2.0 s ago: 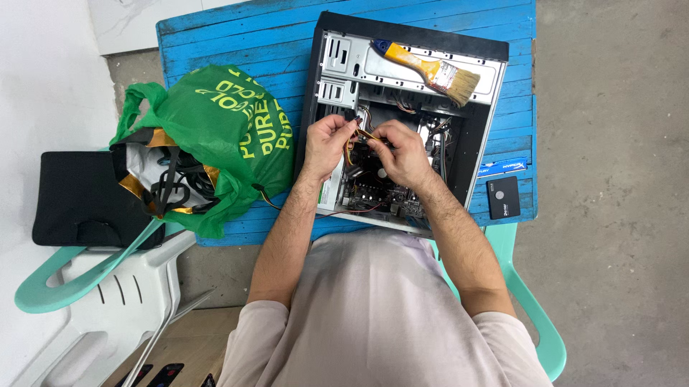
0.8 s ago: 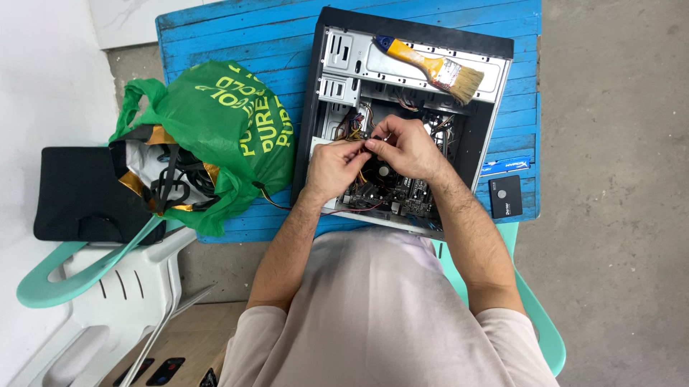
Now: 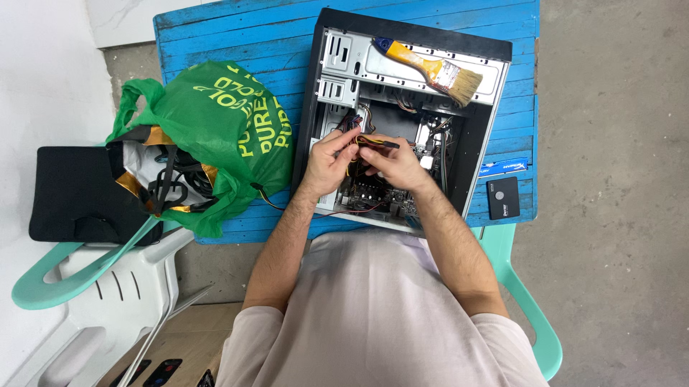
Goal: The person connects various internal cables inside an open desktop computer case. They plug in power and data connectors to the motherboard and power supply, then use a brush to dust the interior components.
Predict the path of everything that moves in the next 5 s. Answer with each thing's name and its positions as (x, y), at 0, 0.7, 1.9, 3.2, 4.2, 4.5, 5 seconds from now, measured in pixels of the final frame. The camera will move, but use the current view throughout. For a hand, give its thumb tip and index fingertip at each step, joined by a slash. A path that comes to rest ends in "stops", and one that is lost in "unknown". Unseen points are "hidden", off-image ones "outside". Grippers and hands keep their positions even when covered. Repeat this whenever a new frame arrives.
yellow, red and black power cable bundle: (366, 142) (360, 141) (355, 151) (361, 142) (356, 148) (358, 147) (363, 147)
left hand: (356, 148)/(358, 129) (352, 145)/(356, 135) (352, 157)/(354, 152) (359, 146)/(357, 140) (348, 131)/(352, 136) (352, 134)/(354, 137) (353, 135)/(355, 134)
right hand: (364, 151)/(356, 145) (361, 164)/(358, 149) (358, 159)/(353, 147) (365, 151)/(369, 131) (368, 146)/(370, 146) (367, 158)/(372, 143) (381, 136)/(367, 151)

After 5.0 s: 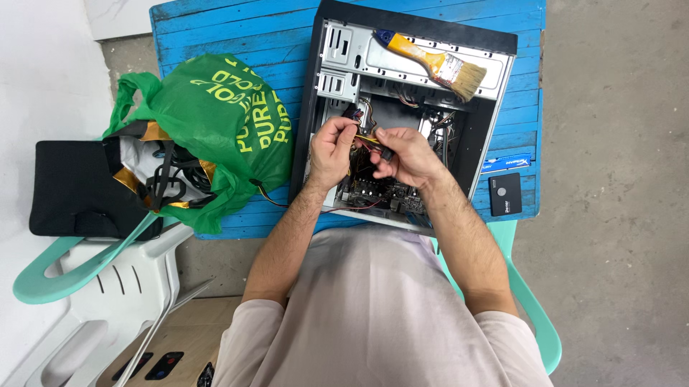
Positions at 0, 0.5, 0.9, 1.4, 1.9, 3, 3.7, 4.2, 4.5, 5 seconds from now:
yellow, red and black power cable bundle: (364, 140) (366, 141) (360, 141) (369, 142) (369, 140) (376, 152) (375, 139) (380, 137) (376, 136) (366, 139)
left hand: (354, 128)/(356, 127) (355, 133)/(359, 131) (357, 126)/(361, 129) (366, 138)/(367, 132) (368, 147)/(364, 139) (368, 157)/(372, 151) (371, 141)/(369, 136) (371, 138)/(375, 120) (366, 134)/(372, 135) (361, 141)/(362, 140)
right hand: (383, 129)/(369, 144) (387, 131)/(373, 141) (369, 160)/(369, 140) (373, 152)/(373, 150) (374, 150)/(377, 144) (389, 152)/(382, 156) (389, 144)/(399, 128) (388, 153)/(379, 150) (382, 151)/(376, 146) (384, 142)/(387, 129)

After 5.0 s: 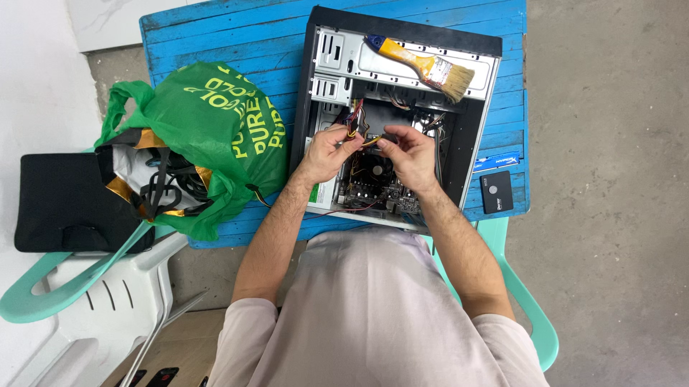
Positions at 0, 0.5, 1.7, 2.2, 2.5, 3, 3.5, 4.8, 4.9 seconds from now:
yellow, red and black power cable bundle: (364, 140) (343, 126) (330, 122) (334, 121) (334, 134) (343, 137) (324, 124) (340, 101) (336, 100)
left hand: (360, 142)/(360, 141) (338, 122)/(341, 127) (331, 111)/(331, 120) (336, 124)/(340, 117) (336, 132)/(332, 114) (342, 138)/(342, 130) (317, 122)/(314, 114) (320, 98)/(323, 82) (317, 96)/(317, 82)
right hand: (381, 143)/(383, 130) (348, 146)/(359, 127) (344, 148)/(335, 132) (342, 143)/(348, 133) (346, 155)/(338, 141) (356, 143)/(354, 131) (341, 131)/(329, 122) (396, 102)/(392, 95) (403, 100)/(398, 94)

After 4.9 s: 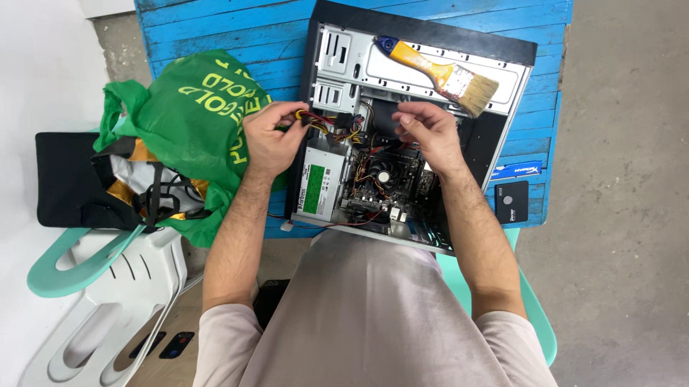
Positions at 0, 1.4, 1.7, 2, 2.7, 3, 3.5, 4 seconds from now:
yellow, red and black power cable bundle: (325, 125) (371, 142) (373, 132) (370, 119) (368, 121) (366, 127) (365, 121) (359, 128)
left hand: (304, 119)/(304, 105) (408, 187)/(404, 178) (369, 180)/(361, 166) (371, 167)/(357, 154) (387, 176)/(375, 166) (411, 170)/(405, 165) (367, 167)/(343, 150) (368, 161)/(352, 143)
right hand: (404, 118)/(400, 107) (402, 149)/(401, 158) (395, 129)/(391, 121) (385, 114)/(381, 107) (384, 109)/(376, 107) (377, 123)/(369, 116) (378, 117)/(369, 111) (369, 134)/(369, 121)

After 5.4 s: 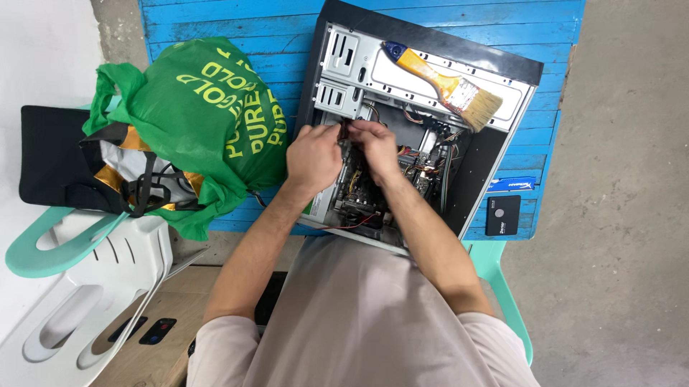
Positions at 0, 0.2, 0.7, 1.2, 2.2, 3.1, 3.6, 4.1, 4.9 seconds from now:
yellow, red and black power cable bundle: (346, 130) (345, 132) (345, 132) (330, 122) (340, 132) (340, 132) (421, 153) (422, 155) (417, 159)
adapter cable with white Molex connector: (261, 201) (261, 201) (261, 201) (261, 201) (261, 201) (261, 201) (261, 201) (275, 258) (260, 323)
left hand: (334, 143)/(336, 125) (311, 132)/(310, 122) (311, 155)/(310, 144) (298, 170)/(296, 161) (303, 192)/(304, 180) (300, 221)/(301, 208) (306, 253)/(302, 235) (307, 240)/(311, 227) (270, 280)/(270, 263)
right hand: (361, 133)/(353, 123) (384, 142)/(391, 134) (383, 143)/(392, 142) (329, 126)/(319, 112) (376, 152)/(395, 149) (394, 187)/(388, 150) (424, 159)/(417, 146) (443, 158)/(425, 149) (434, 159)/(415, 156)

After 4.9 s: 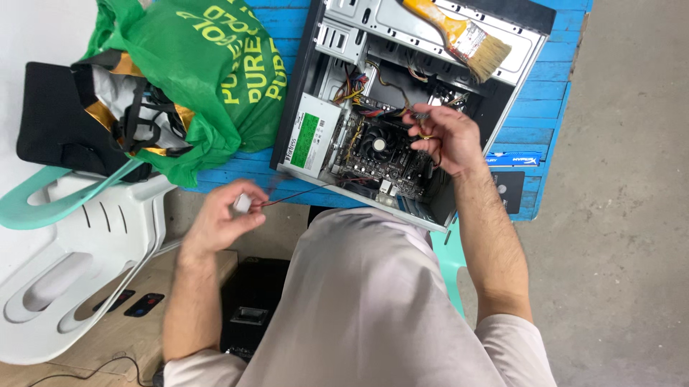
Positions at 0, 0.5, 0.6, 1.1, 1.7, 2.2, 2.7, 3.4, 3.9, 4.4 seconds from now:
yellow, red and black power cable bundle: (420, 123) (388, 103) (387, 104) (372, 117) (369, 131) (368, 137) (366, 135) (366, 135) (369, 133) (369, 130)
adapter cable with white Molex connector: (243, 203) (294, 119) (303, 121) (343, 141) (356, 152) (355, 153) (354, 151) (354, 151) (355, 145) (348, 146)
left hand: (261, 216)/(263, 200) (308, 118)/(308, 102) (306, 117)/(317, 101) (346, 141)/(342, 121) (346, 142)/(347, 134) (346, 143)/(345, 135) (348, 143)/(348, 135) (348, 142)/(346, 137) (351, 141)/(348, 126) (352, 142)/(351, 128)
right hand: (437, 109)/(417, 108) (405, 96)/(394, 79) (404, 96)/(393, 81) (373, 120)/(374, 88) (370, 131)/(365, 118) (370, 134)/(364, 123) (366, 127)/(365, 119) (362, 131)/(361, 123) (365, 127)/(365, 120) (374, 117)/(370, 106)

